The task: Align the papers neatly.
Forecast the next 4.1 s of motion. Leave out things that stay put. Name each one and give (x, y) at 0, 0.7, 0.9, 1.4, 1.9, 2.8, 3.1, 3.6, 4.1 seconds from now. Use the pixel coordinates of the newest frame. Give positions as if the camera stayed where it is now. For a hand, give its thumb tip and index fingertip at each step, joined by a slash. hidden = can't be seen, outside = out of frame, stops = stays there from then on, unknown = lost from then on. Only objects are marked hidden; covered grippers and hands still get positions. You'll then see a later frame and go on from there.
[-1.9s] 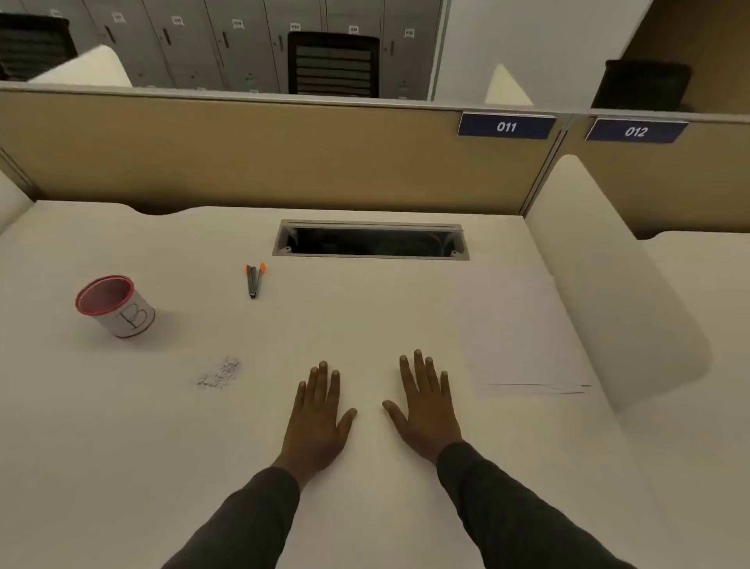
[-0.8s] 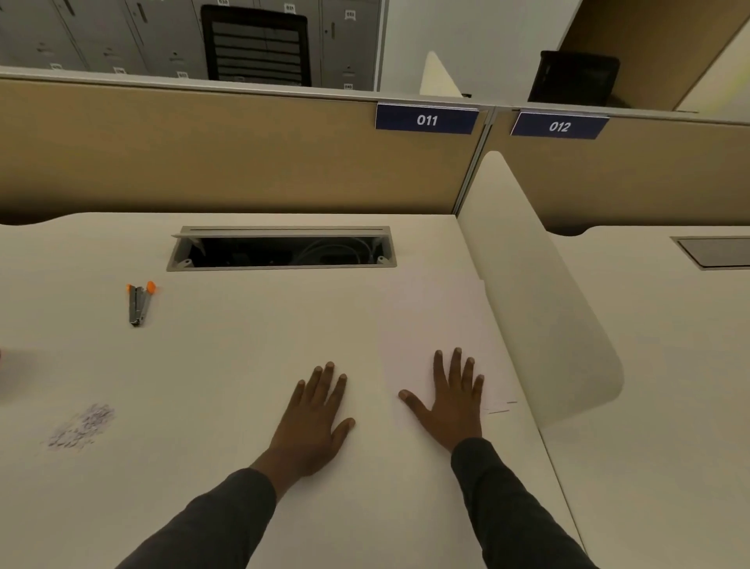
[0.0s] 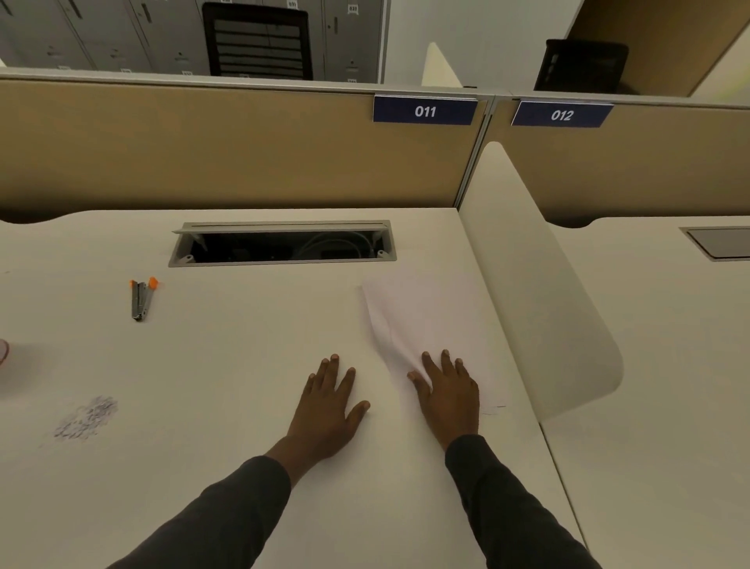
stack of white paper sheets: (431, 337) (383, 366) (375, 371) (360, 387) (301, 370) (272, 416) stops
white paper sheet: hidden hidden hidden hidden hidden (377, 392) (379, 379) (329, 347) (275, 412)
left hand: (368, 399)/(349, 364) (338, 358)/(340, 370) (335, 358)/(333, 369) (329, 373)/(320, 381) (270, 360)/(270, 357) (215, 413)/(217, 401) (215, 412)/(216, 402) (216, 413)/(218, 401) (197, 392)/(210, 410)
right hand: (414, 371)/(430, 352) (337, 435)/(375, 382) (321, 448)/(367, 386) (366, 392)/(366, 406) (253, 440)/(260, 421) (370, 380)/(407, 367) (381, 368)/(406, 361) (340, 342)/(355, 317) (293, 381)/(318, 363)

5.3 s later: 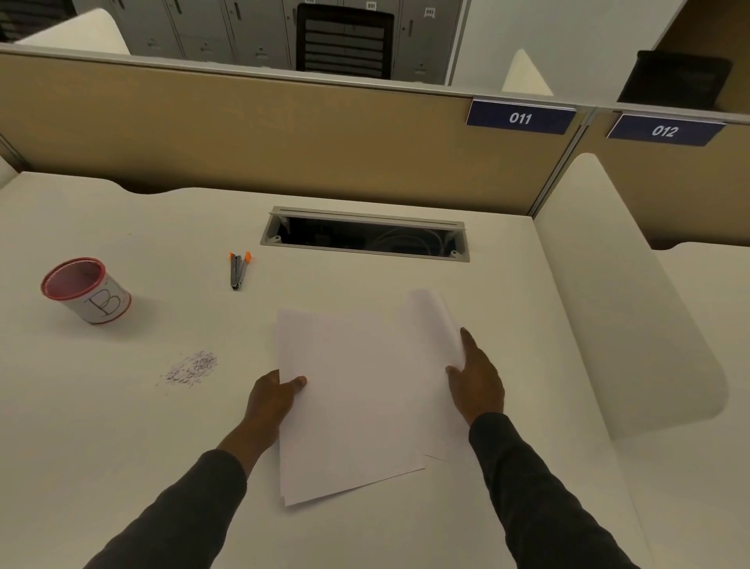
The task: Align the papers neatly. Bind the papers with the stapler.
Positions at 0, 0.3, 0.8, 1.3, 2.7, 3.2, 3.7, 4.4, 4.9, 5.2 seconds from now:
stack of white paper sheets: (347, 397) (347, 398) (348, 396) (346, 386) (351, 335) (356, 335) (356, 360) (347, 410) (323, 413) (319, 405)
white paper sheet: (434, 370) (448, 338) (357, 388) hidden hidden hidden hidden hidden hidden hidden
left hand: (304, 377)/(297, 376) (307, 376)/(300, 375) (287, 349)/(300, 373) (321, 369)/(321, 351) (291, 346)/(291, 327) (276, 316)/(270, 296) (259, 276)/(260, 252) (271, 375)/(274, 377) (270, 379)/(272, 383) (269, 378)/(272, 384)
right hand: (449, 363)/(469, 329) (453, 325)/(477, 272) (371, 367)/(401, 315) (390, 344)/(424, 333) (403, 346)/(402, 329) (418, 343)/(409, 340) (419, 354)/(410, 348) (392, 372)/(396, 372) (256, 290)/(274, 284) (218, 270)/(254, 252)

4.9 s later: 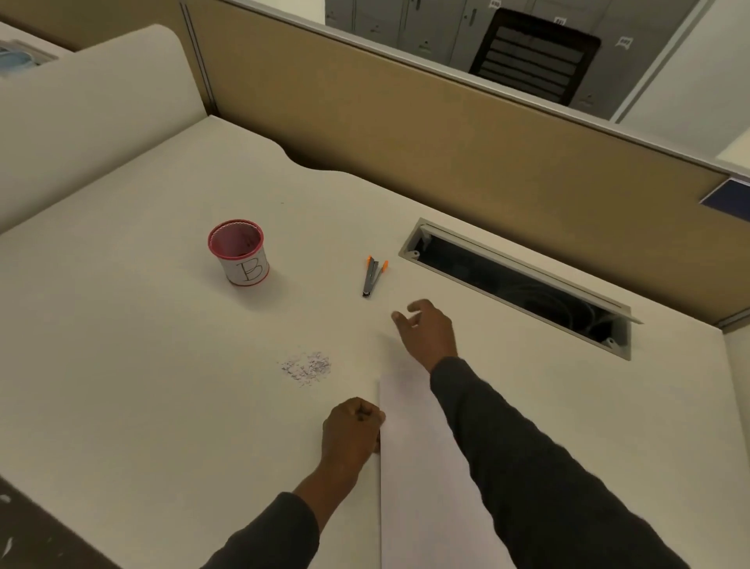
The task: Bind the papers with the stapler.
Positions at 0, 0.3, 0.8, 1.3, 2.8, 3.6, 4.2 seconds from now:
stack of white paper sheets: (428, 481) (425, 469) (433, 455) (452, 489) (459, 500) (456, 501) (463, 503)
grey and orange stapler: (373, 277) (374, 273) (398, 277) (470, 367) (517, 390) (510, 393) (515, 384)
left hand: (379, 414)/(381, 420) (378, 412)/(380, 420) (374, 418)/(380, 422) (408, 405)/(409, 414) (466, 384)/(470, 388) (462, 383)/(465, 386) (462, 393)/(467, 399)
right hand: (394, 312)/(409, 310) (357, 272)/(392, 263) (389, 271)/(391, 269) (451, 378)/(455, 368) (494, 409)/(498, 360) (486, 409)/(493, 370) (494, 411)/(504, 369)

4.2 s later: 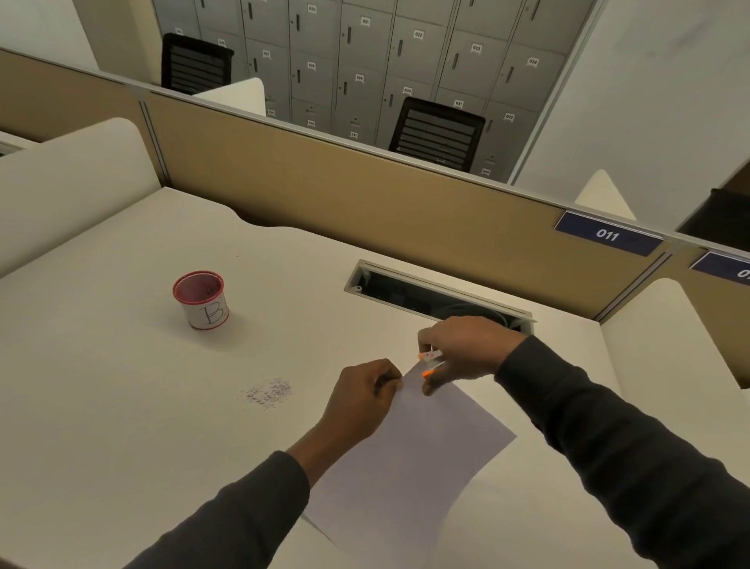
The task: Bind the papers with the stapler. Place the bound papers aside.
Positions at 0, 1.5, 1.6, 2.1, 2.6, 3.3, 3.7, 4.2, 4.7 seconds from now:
stack of white paper sheets: (405, 462) (368, 444) (371, 441) (392, 432) (455, 410) (458, 396) (485, 389) (533, 446) (541, 471)
grey and orange stapler: (431, 363) (325, 310) stops
left hand: (395, 377)/(400, 382) (339, 405)/(335, 413) (337, 402)/(336, 409) (381, 360)/(390, 354) (475, 385)/(472, 336) (462, 365)/(468, 354) (535, 372)/(532, 363) (498, 456)/(498, 455) (513, 472)/(514, 448)
right hand: (419, 385)/(424, 355) (314, 293)/(342, 297) (323, 283)/(343, 294) (395, 367)/(393, 356) (523, 361)/(506, 358) (600, 391)/(609, 383) (547, 503)/(548, 438) (629, 503)/(638, 480) (623, 518)/(627, 504)

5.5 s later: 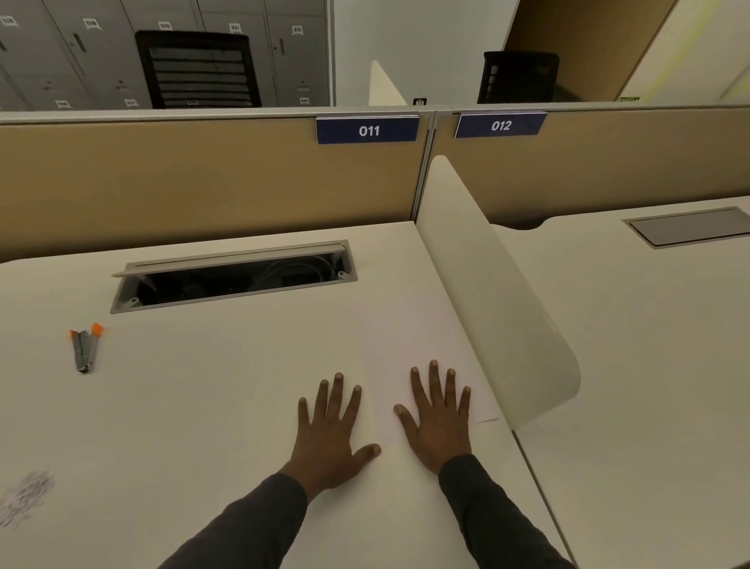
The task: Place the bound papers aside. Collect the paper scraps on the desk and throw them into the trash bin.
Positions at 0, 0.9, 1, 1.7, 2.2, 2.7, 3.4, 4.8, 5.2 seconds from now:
small paper scraps: (25, 499) (25, 499) (25, 499) (25, 499) (25, 499) (25, 499) (25, 499) hidden (8, 511)
left hand: (380, 441)/(355, 381) (265, 514)/(262, 468) (234, 535)/(237, 489) outside outside outside outside outside outside
right hand: (399, 403)/(420, 368) (331, 442)/(357, 401) (300, 465)/(330, 416) (93, 550)/(158, 463) outside/(36, 451) outside/(31, 429) outside (62, 522)/outside (37, 517)/(3, 516)

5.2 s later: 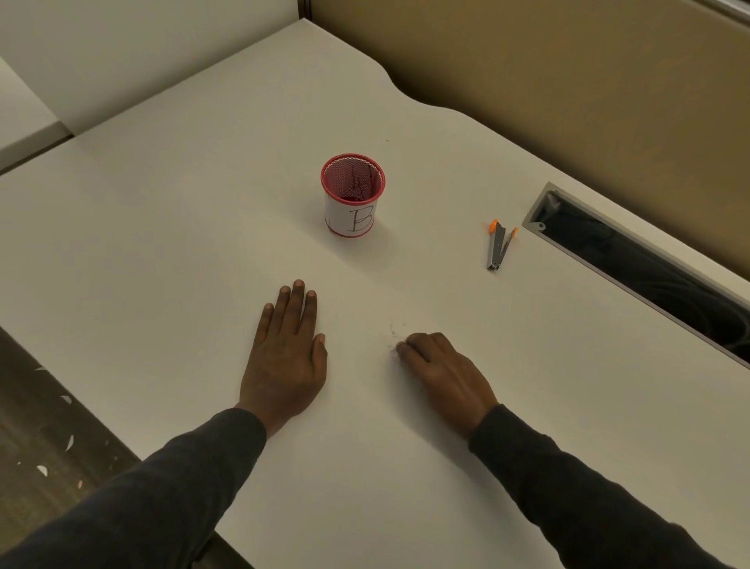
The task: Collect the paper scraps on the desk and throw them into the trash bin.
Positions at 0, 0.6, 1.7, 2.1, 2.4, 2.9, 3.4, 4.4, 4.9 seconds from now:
small paper scraps: (402, 343) (418, 341) (352, 182) (351, 187) (351, 198) stops
right hand: (420, 369)/(407, 348) (422, 337)/(416, 327) (352, 172)/(347, 160) (355, 157)/(341, 153) (355, 163)/(349, 160) (352, 166)/(348, 161) (367, 161)/(344, 158) (358, 160)/(357, 133) (445, 375)/(450, 343)

